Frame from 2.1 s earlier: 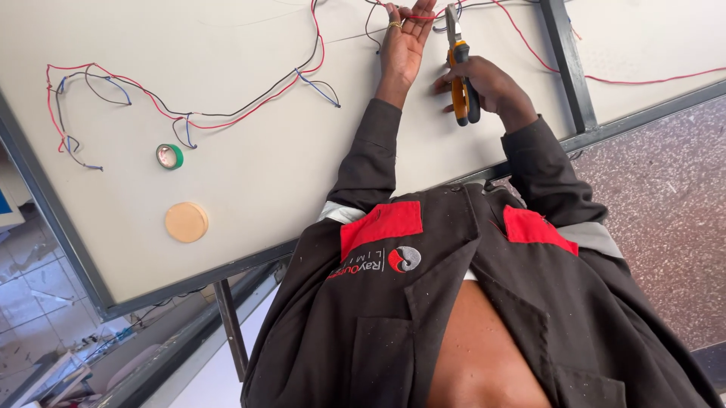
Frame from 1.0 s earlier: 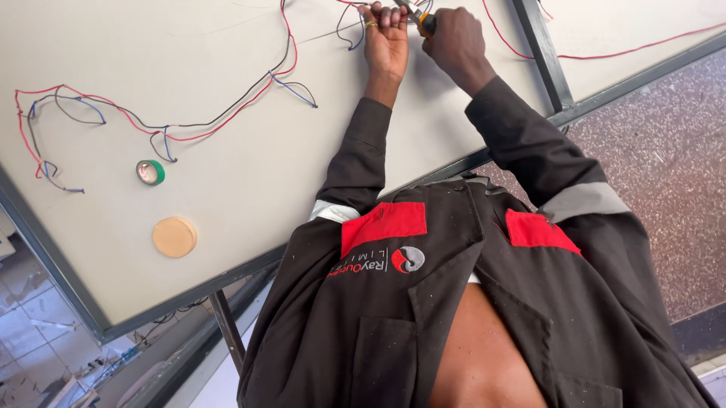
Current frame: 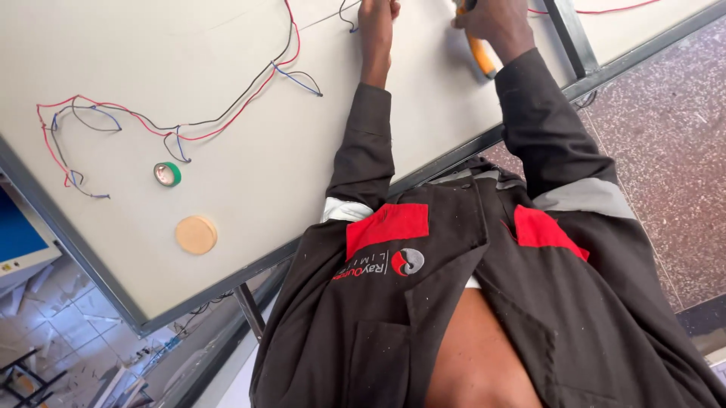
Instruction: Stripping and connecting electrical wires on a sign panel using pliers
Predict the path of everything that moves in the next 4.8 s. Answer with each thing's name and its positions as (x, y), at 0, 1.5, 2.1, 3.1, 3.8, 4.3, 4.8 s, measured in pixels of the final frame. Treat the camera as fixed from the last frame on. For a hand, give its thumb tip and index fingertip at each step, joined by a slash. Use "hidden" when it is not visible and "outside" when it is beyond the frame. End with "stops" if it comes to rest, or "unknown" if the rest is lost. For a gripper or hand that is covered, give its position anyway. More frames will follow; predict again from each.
orange and black pliers: (479, 48) outside (431, 4) (421, 0) (457, 22) (485, 39) (485, 39)
red and black wire harness: (293, 45) outside outside outside (303, 54) outside outside
left hand: outside (388, 1)/outside (381, 10)/outside (362, 2)/outside (365, 15)/(356, 28) outside outside
right hand: (446, 27)/(475, 11) (435, 1)/outside outside (424, 16)/(435, 6) unknown

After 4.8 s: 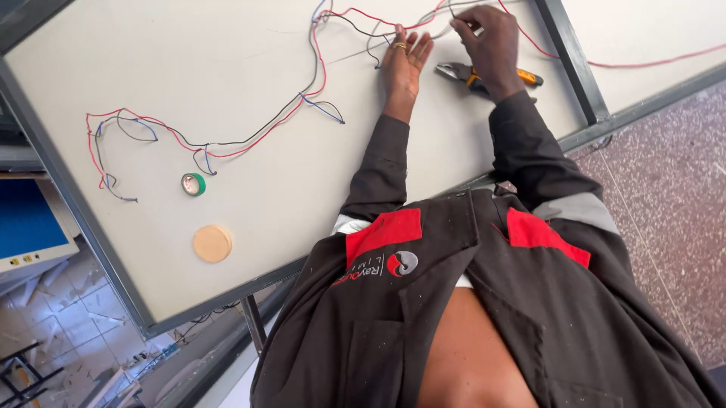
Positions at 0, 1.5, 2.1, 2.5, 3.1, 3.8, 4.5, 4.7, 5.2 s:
left hand: (398, 26)/(407, 31) (437, 47)/(445, 49) (423, 26)/(433, 20) (413, 20)/(433, 19) (415, 16)/(431, 12) (419, 16)/(435, 29) (448, 27)/(442, 24) (440, 27)/(442, 27) (432, 27)/(439, 24)
right hand: (450, 19)/(454, 23) outside (458, 39)/(463, 38) (445, 27)/(447, 27) outside (437, 12)/(443, 13) (439, 8)/(443, 10) (440, 6)/(443, 13) (454, 1)/(458, 6)

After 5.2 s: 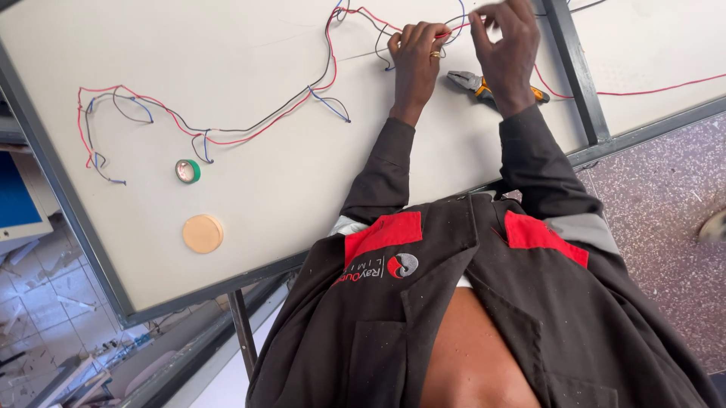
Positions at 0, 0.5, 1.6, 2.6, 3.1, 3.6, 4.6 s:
right hand: (471, 14)/(474, 20) (461, 26)/(463, 31) (458, 38)/(459, 41) (448, 38)/(450, 26) (453, 35)/(449, 50) (449, 19)/(457, 35) (455, 26)/(445, 27)

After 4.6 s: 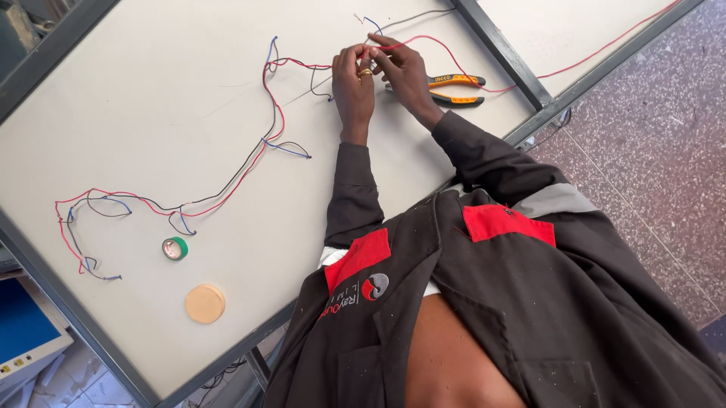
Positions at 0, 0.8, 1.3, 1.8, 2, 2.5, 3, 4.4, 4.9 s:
left hand: (364, 54)/(369, 52) (366, 58)/(369, 59) (366, 64)/(365, 68) (363, 66)/(368, 65) (364, 61)/(366, 65) (362, 62)/(369, 61) (361, 60)/(363, 63) (366, 79)/(369, 79) (365, 58)/(352, 51)
right hand: (371, 50)/(365, 52) (373, 64)/(365, 56) (367, 51)/(379, 64) (381, 47)/(377, 45) (373, 57)/(370, 55) (374, 60)/(375, 77) (370, 59)/(370, 56) (374, 77)/(381, 88) (370, 43)/(371, 23)

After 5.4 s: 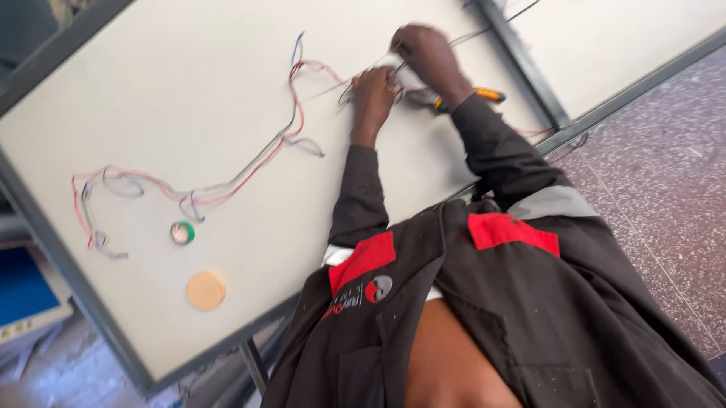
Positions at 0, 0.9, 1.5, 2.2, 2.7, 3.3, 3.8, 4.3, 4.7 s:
left hand: (386, 89)/(394, 72) (397, 68)/(398, 68) (387, 64)/(391, 47) (382, 54)/(382, 41) (392, 59)/(390, 60) (383, 59)/(387, 59) (381, 63)/(389, 62) (389, 58)/(388, 54) (384, 63)/(389, 59)
right hand: (393, 50)/(392, 51) (425, 19)/(421, 28) (397, 55)/(395, 64) (390, 44)/(396, 47) (388, 44)/(398, 50) (391, 44)/(398, 39) (391, 60)/(400, 64) (390, 45)/(399, 53) (392, 65)/(400, 59)

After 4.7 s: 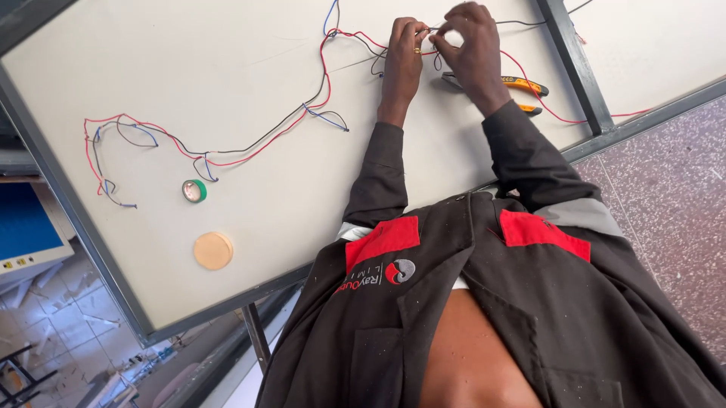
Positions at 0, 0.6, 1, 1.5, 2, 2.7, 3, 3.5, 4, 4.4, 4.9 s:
red and black wire harness: (370, 43) (367, 43) (370, 42) (372, 39) (368, 39) (375, 36) (375, 30) (378, 32) (377, 29) stops
left hand: (421, 35)/(426, 31) (422, 36)/(428, 30) (418, 36)/(425, 33) (423, 30)/(428, 34) (421, 35)/(433, 18) (425, 27)/(434, 28) (428, 27)/(434, 25) (434, 26)/(436, 23) (438, 28)/(440, 25) (433, 22)/(437, 19) (429, 31)/(443, 26)
right hand: (429, 38)/(440, 33) (433, 20)/(434, 22) (432, 27)/(440, 27) (435, 32)/(435, 40) (433, 25)/(443, 41) (431, 32)/(439, 23) (437, 27)/(438, 25) (439, 14)/(445, 23) (443, 23)/(448, 31) (440, 22)/(437, 18) (443, 31)/(443, 41)

